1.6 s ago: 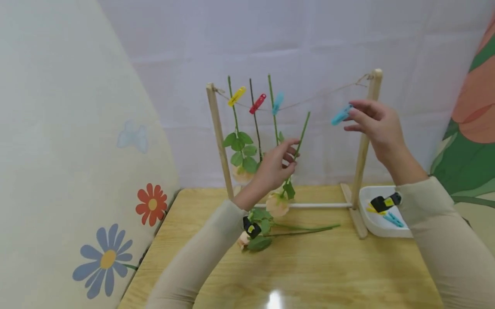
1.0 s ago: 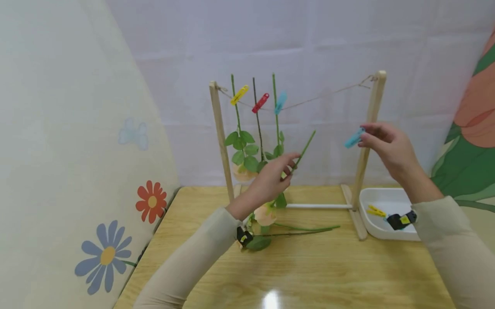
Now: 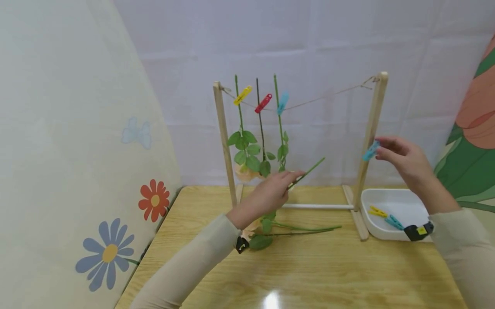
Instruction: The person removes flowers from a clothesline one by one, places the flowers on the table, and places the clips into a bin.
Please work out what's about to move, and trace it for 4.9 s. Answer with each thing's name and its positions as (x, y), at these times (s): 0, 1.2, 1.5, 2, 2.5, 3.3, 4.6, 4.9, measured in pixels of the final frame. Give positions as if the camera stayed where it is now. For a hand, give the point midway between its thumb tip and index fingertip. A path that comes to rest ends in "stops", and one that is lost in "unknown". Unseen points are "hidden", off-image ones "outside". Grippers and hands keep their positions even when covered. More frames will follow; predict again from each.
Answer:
peach rose with green stem: (282, 191) (280, 204) (280, 206) (280, 211) (280, 215) (281, 220) (282, 226) (281, 229)
blue clothespin: (371, 152) (387, 173) (390, 177) (396, 186) (399, 191) (403, 197) (389, 209) (389, 209)
left hand: (279, 181) (282, 198) (282, 200) (287, 207) (289, 213) (290, 220) (290, 224) (289, 217)
right hand: (358, 146) (372, 167) (377, 172) (382, 180) (385, 185) (388, 189) (382, 189) (379, 183)

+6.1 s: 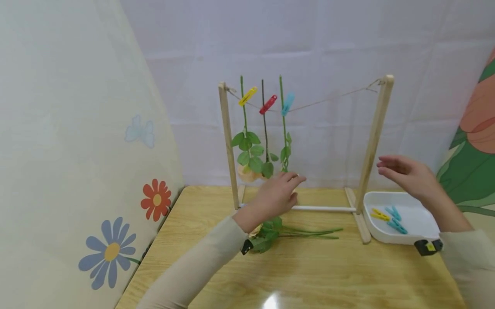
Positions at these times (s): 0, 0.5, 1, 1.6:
left hand: (285, 185) (276, 166) (273, 156) (268, 144)
right hand: (361, 164) (351, 153) (340, 141) (329, 126)

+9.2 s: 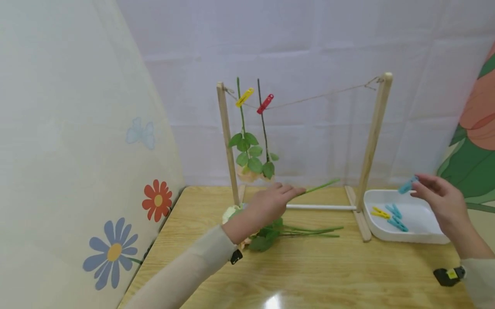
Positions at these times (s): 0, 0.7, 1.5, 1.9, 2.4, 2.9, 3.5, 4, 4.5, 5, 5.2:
white rose: (278, 201) (282, 212) (285, 213) (286, 214) (286, 216) stops
blue clothespin: (408, 185) (413, 194) (419, 203) (419, 205) (418, 206) (414, 219) stops
left hand: (278, 194) (289, 213) (290, 215) (293, 217) (292, 220) (292, 221) (292, 217) (284, 203) (270, 185) (264, 174) (260, 167)
right hand: (393, 180) (397, 189) (403, 194) (403, 197) (401, 198) (403, 198) (396, 195) (383, 181) (368, 168) (351, 152) (343, 144)

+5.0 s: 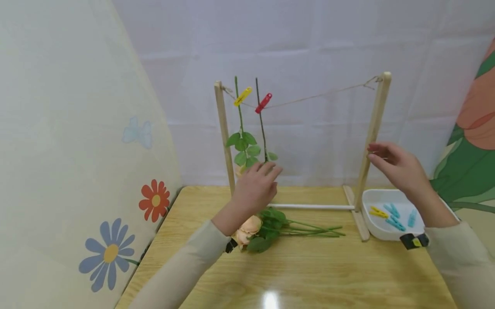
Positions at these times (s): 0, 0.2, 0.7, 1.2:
left hand: (262, 174) (258, 167) (248, 148) (244, 136)
right hand: (350, 151) (341, 143) (318, 125) (303, 107)

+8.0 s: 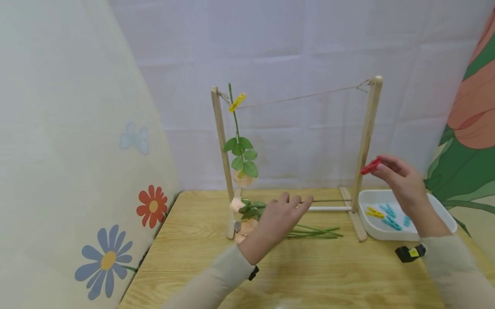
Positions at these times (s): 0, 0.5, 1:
pale pink rose with dark stem: (288, 203) (291, 209) (292, 214)
red clothespin: (371, 166) (386, 174) (398, 179)
left hand: (285, 201) (291, 208) (289, 215)
right hand: (359, 163) (375, 170) (386, 176)

